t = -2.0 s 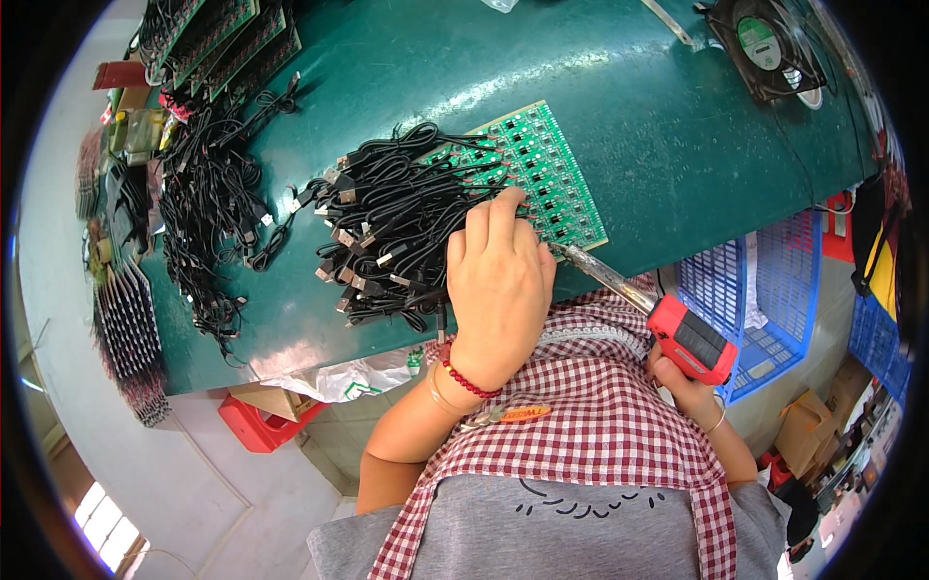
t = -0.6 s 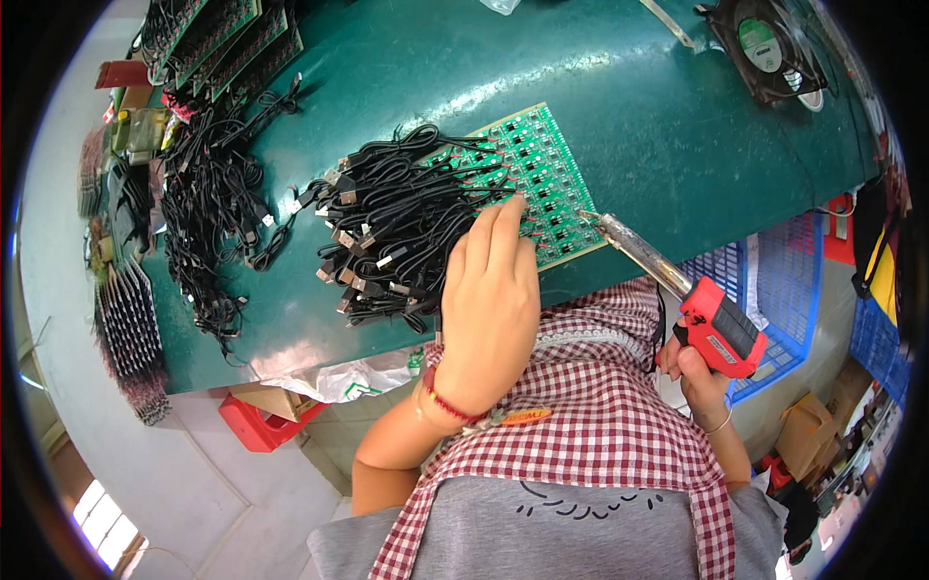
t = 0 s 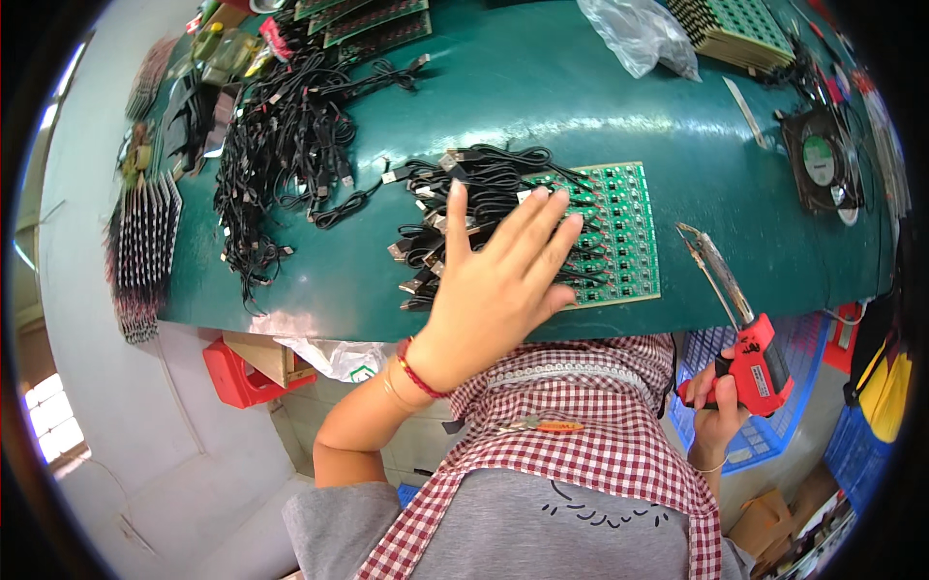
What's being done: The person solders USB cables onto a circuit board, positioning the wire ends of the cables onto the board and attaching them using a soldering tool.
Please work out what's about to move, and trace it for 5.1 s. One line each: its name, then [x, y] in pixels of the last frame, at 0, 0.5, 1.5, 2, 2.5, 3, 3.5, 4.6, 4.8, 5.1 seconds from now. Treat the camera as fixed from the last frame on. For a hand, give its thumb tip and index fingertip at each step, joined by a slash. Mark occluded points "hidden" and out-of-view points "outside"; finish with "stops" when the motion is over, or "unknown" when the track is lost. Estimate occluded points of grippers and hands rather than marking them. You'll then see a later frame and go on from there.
red soldering gun: [755, 355] [766, 345] [776, 328] [701, 284] [704, 285] [677, 296] [684, 305] [697, 288] [697, 285] [694, 301]
bundled black USB cable: [383, 75] [416, 84] [350, 124] [572, 332] [580, 335] [585, 336] [585, 332] [592, 340] [592, 339] [574, 295]
left hand: [556, 278]/[564, 215] [458, 84]/[428, 99] [374, 109]/[375, 118] [602, 326]/[586, 323] [613, 331]/[608, 325] [615, 329]/[613, 324] [618, 327]/[611, 333] [615, 335]/[611, 331] [616, 331]/[609, 332] [603, 304]/[602, 306]
right hand: [728, 378]/[727, 349] [739, 364]/[736, 335] [749, 348]/[744, 318] [629, 326]/[642, 308] [642, 329]/[650, 315] [635, 340]/[663, 295] [639, 333]/[669, 294] [637, 345]/[657, 298] [643, 333]/[644, 323] [642, 341]/[645, 333]

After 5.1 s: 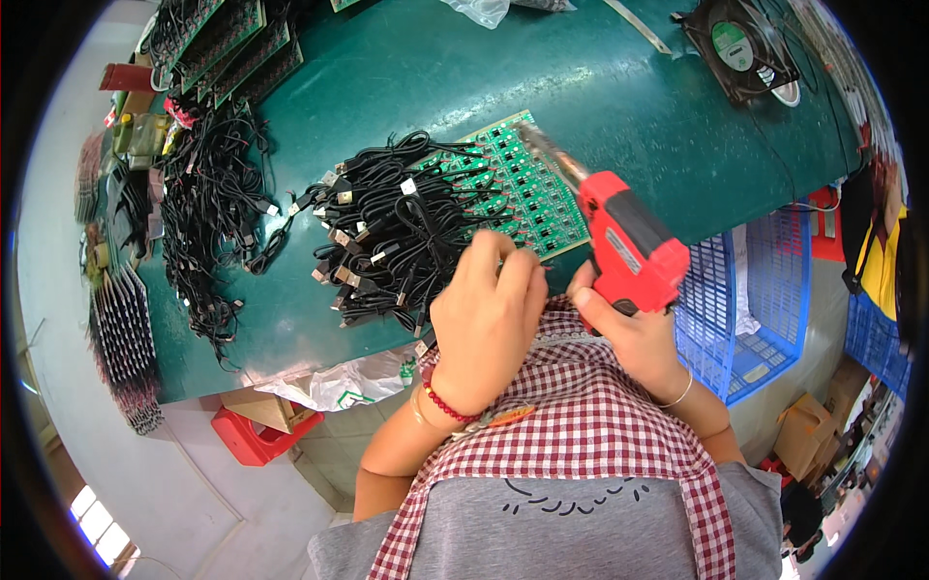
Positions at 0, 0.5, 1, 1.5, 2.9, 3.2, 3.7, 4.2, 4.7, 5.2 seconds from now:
red soldering gun: [627, 235] [687, 321] [670, 330] [683, 331] [686, 325] [685, 331] [671, 341] [678, 342] [725, 282] [734, 242]
bundled black USB cable: [493, 268] [447, 274] [444, 265] [440, 256] [438, 256] [437, 253] [437, 260] [437, 260] [427, 304] [427, 304]
left hand: [528, 268]/[525, 271] [517, 257]/[510, 259] unknown
right hand: [581, 294]/[582, 285] [656, 355]/[657, 336] [640, 366]/[644, 350] [653, 364]/[655, 351] [656, 360]/[654, 346] [652, 368]/[652, 357] [640, 374]/[644, 360] [646, 373]/[647, 362] [698, 315]/[684, 287] [722, 272]/[697, 245]

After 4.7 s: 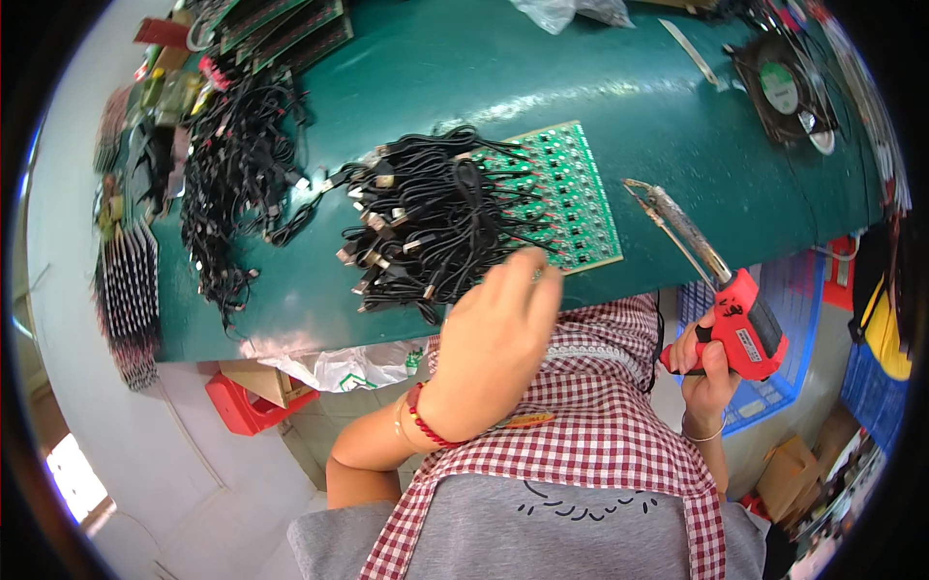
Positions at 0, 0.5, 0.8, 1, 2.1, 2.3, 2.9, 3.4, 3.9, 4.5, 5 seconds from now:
red soldering gun: [743, 316] [757, 279] [792, 260] [795, 256] [698, 169] [706, 179] [707, 169] [718, 176] [710, 165] [721, 166] [746, 234]
bundled black USB cable: [298, 220] [298, 220] [292, 218] [273, 200] [582, 259] [595, 248] [589, 238] [595, 248] [592, 240] [585, 215] [512, 150]
left hand: [532, 308]/[551, 274] [538, 337]/[567, 240] [319, 203]/[312, 196] [288, 186]/[288, 189] [630, 270]/[620, 269] [626, 243]/[615, 238] [619, 227]/[611, 226] [622, 239]/[621, 229] [621, 244]/[630, 229] [628, 214]/[619, 212] [555, 136]/[546, 136]
right hand: [714, 345]/[704, 315] [741, 306]/[721, 277] [776, 282]/[754, 252] [778, 279]/[757, 246] [655, 252]/[653, 203] [658, 236]/[665, 195] [652, 227]/[656, 216] [657, 239]/[669, 187] [659, 238]/[663, 182] [664, 212]/[667, 192] [717, 263]/[709, 238]

